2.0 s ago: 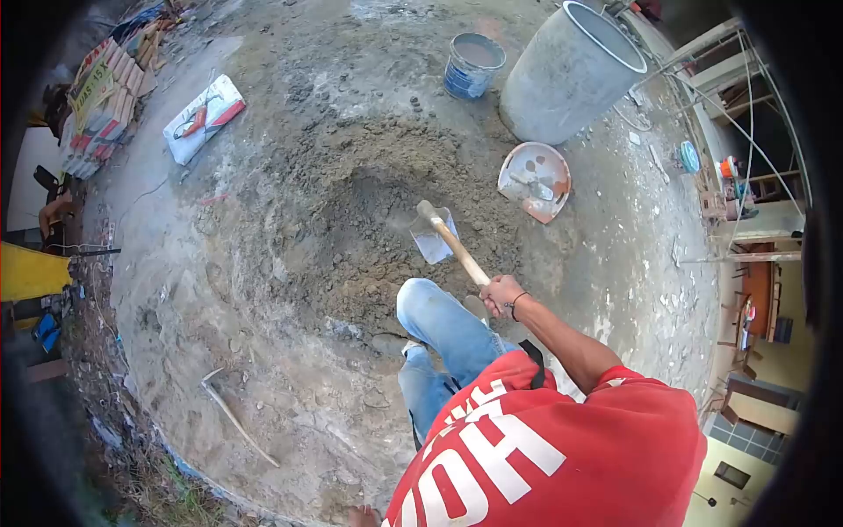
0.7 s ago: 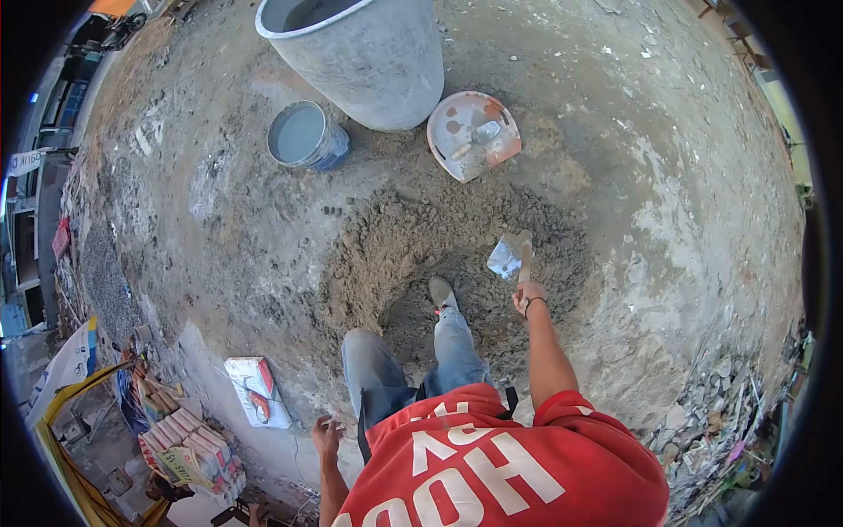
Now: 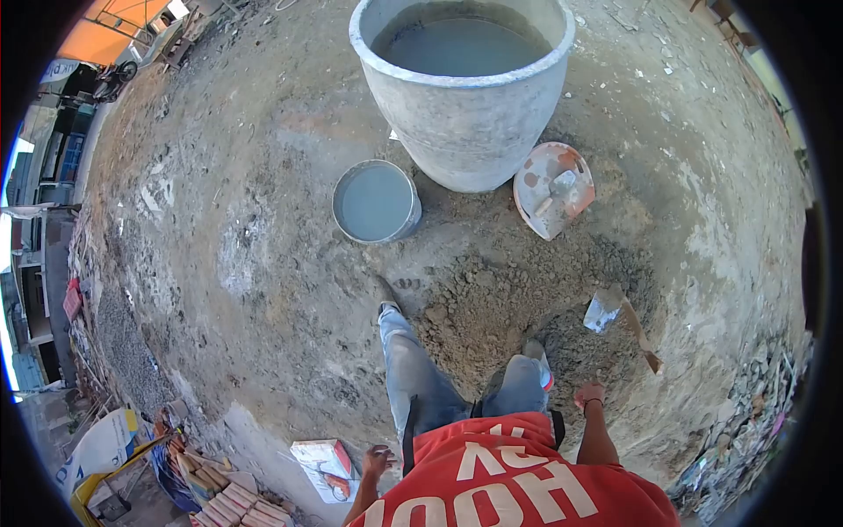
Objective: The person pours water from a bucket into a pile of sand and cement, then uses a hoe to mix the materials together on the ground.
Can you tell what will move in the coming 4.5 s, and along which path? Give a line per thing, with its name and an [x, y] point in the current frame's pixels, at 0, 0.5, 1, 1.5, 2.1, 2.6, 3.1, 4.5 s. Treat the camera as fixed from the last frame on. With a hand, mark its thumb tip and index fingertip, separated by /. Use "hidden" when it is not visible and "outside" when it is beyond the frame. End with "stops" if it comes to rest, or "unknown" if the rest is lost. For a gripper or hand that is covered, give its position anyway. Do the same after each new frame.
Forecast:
blue and white plastic bucket: [377, 202] [377, 202] [377, 202] [377, 202] [381, 205] [380, 214] [422, 336] [505, 389]
left hand: [388, 447]/[387, 443] [282, 256]/[285, 254] [363, 196]/[361, 199] [353, 174]/[357, 179] [339, 196]/[336, 192] [345, 202]/[347, 197] [421, 298]/[421, 290] [518, 373]/[529, 357]
right hand: [584, 379]/[581, 384] [351, 252]/[355, 249] [375, 205]/[381, 196] [374, 180]/[378, 177] [402, 219]/[411, 222] [400, 248]/[405, 252] [404, 375]/[402, 374] [501, 414]/[483, 407]

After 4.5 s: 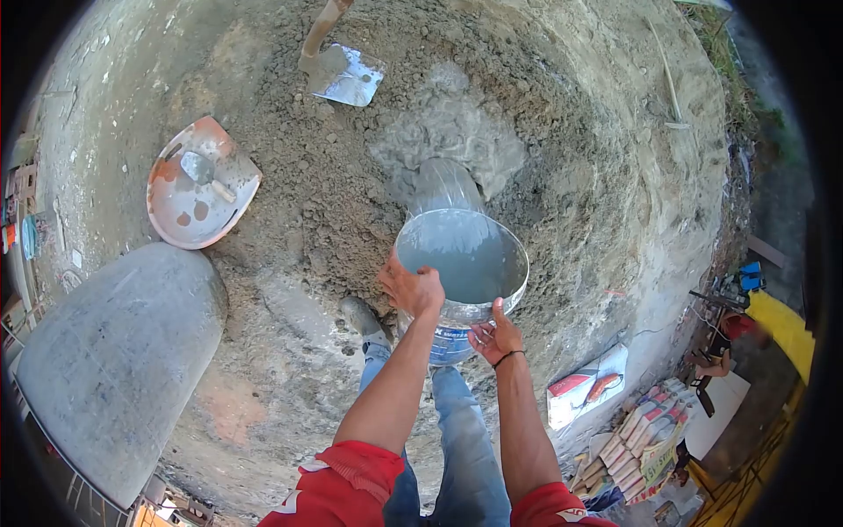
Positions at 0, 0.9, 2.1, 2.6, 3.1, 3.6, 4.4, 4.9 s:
wooden-handled hoe with metal blade: [327, 20] [327, 20] [327, 20] [327, 20] [340, 29] [387, 145] [322, 392] [663, 397]
blue and white plastic bucket: [457, 279] [468, 297] [263, 433] [248, 429] [242, 435] stops
left hand: [421, 272]/[393, 249] [423, 273]/[392, 279] [297, 459]/[290, 453] [276, 453]/[279, 449] [299, 469]/[302, 464] [279, 459]/[276, 449] [266, 519]/[250, 506] [598, 445]/[599, 430]
right hand: [500, 297]/[489, 312] [503, 293]/[484, 306] [299, 443]/[313, 437] [253, 395]/[246, 370] [341, 5]/outside [352, 234]/[359, 233] [316, 414]/[314, 420] [678, 419]/[672, 415]

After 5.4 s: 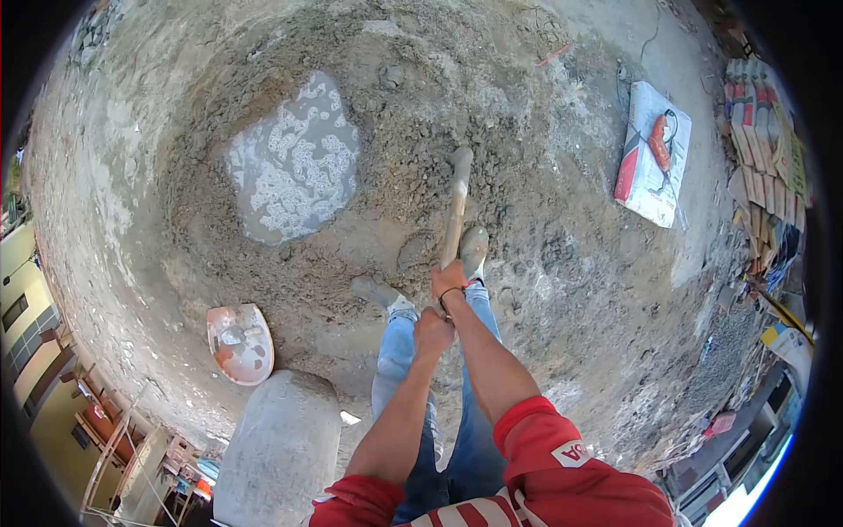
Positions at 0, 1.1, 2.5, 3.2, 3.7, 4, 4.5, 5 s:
wooden-handled hoe with metal blade: [456, 221] [382, 129] [349, 127] [400, 36] [368, 47] [323, 124] hidden outside
left hand: [457, 307]/[443, 304] [355, 290]/[341, 275] [371, 271]/[359, 268] [471, 80]/[469, 92] [401, 136]/[401, 153] [370, 277]/[360, 274] outside outside
right hand: [438, 256]/[455, 253] [340, 157]/[346, 164] [341, 188]/[350, 186] [413, 72]/[426, 71] [381, 82]/[391, 90] [324, 174]/[330, 176] unknown

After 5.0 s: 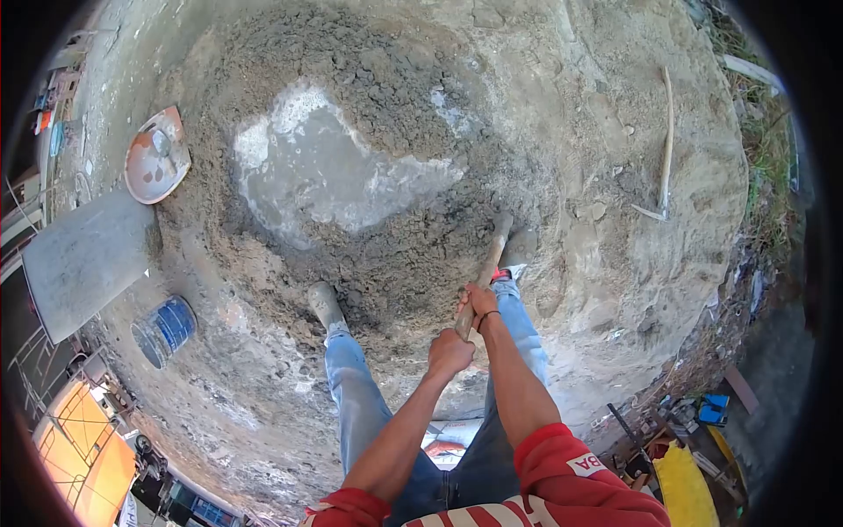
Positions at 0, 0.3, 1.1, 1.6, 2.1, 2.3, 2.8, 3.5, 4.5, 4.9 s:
wooden-handled hoe with metal blade: [489, 266] [452, 269] [491, 81] [473, 183] [378, 231] [377, 211] [459, 116] [432, 228] [442, 252] [407, 259]
left hand: [466, 347]/[456, 344] [387, 365]/[380, 356] [505, 202]/[499, 204] [485, 278]/[483, 282] [331, 351]/[325, 341] [332, 336]/[325, 322] [485, 208]/[482, 209] [415, 304]/[410, 312] [414, 349]/[405, 342] [326, 361]/[320, 352]
right hand: [465, 282]/[465, 290] [435, 269]/[430, 279] [477, 111]/[495, 112] [463, 211]/[471, 214] [356, 252]/[358, 258] [340, 244]/[346, 247] [454, 144]/[473, 128] [430, 223]/[436, 230] [438, 261]/[440, 268] [379, 272]/[379, 276]

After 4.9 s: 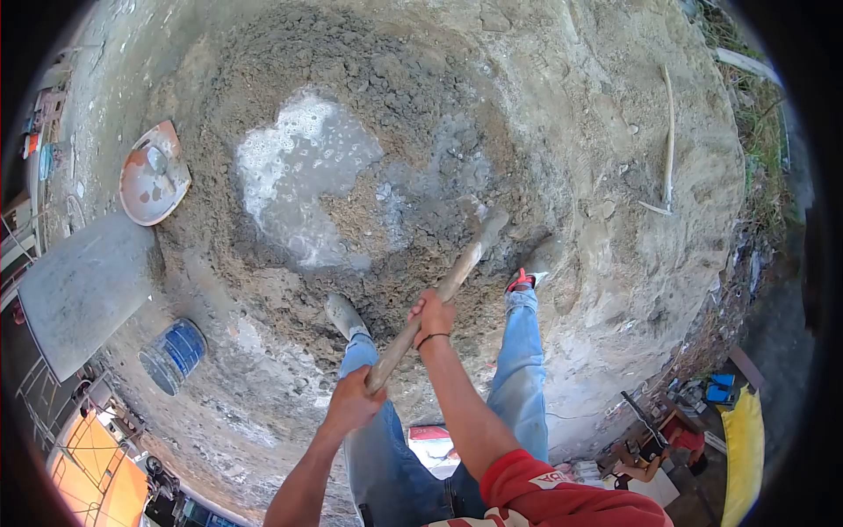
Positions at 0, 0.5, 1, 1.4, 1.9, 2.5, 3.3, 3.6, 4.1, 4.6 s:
wooden-handled hoe with metal blade: [456, 277] [496, 104] [464, 133] [465, 223] [528, 85] [501, 260] [485, 208] [477, 291] [381, 299] [521, 196]
left hand: [385, 388]/[374, 379] [460, 231]/[450, 220] [482, 234]/[479, 237] [437, 347]/[427, 345] [545, 216]/[537, 214] [498, 355]/[494, 358] [494, 316]/[485, 313] [483, 378]/[478, 382] [327, 414]/[322, 402] [490, 325]/[481, 313]
right hand: [424, 290]/[425, 294] [466, 128]/[485, 126] [451, 172]/[478, 151] [439, 266]/[459, 257] [520, 133]/[538, 123] [487, 278]/[491, 281] [475, 233]/[491, 229] [463, 310]/[464, 317] [346, 324]/[355, 326] [497, 239]/[516, 236]

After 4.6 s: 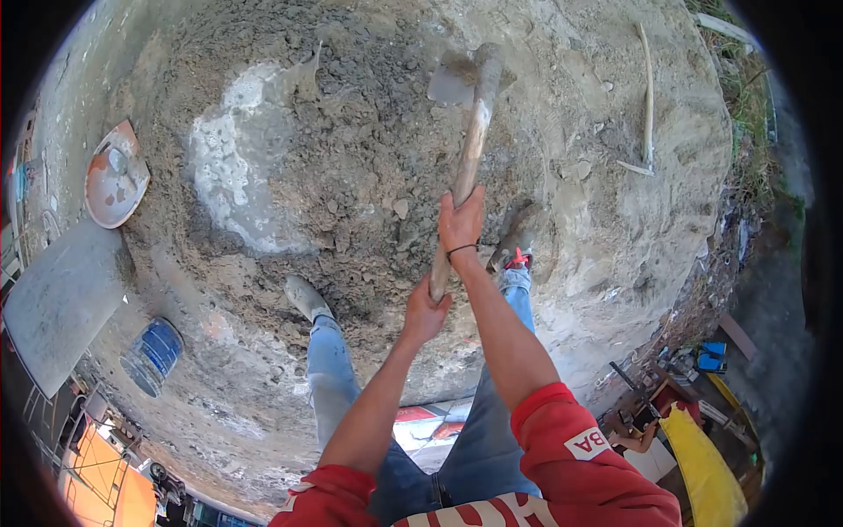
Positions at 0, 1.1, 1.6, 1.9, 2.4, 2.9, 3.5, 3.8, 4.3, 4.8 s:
wooden-handled hoe with metal blade: [470, 149] [362, 214] [441, 233] [422, 299] [332, 305] [440, 135] [434, 267] [415, 304] [320, 302] [548, 222]
left hand: [445, 298]/[435, 285] [316, 356]/[305, 335] [434, 340]/[423, 335] [427, 384]/[423, 387] [282, 418]/[274, 400] [420, 273]/[405, 260] [421, 378]/[414, 376] [415, 392]/[411, 395] [261, 406]/[256, 396] [385, 463]/[359, 434]
right hand: [444, 198]/[467, 194] [320, 255]/[331, 255] [427, 253]/[432, 261] [410, 316]/[413, 323] [304, 317]/[309, 321] [413, 168]/[427, 168] [415, 294]/[430, 294] [398, 321]/[407, 325] [301, 301]/[304, 307] [527, 211]/[532, 216]

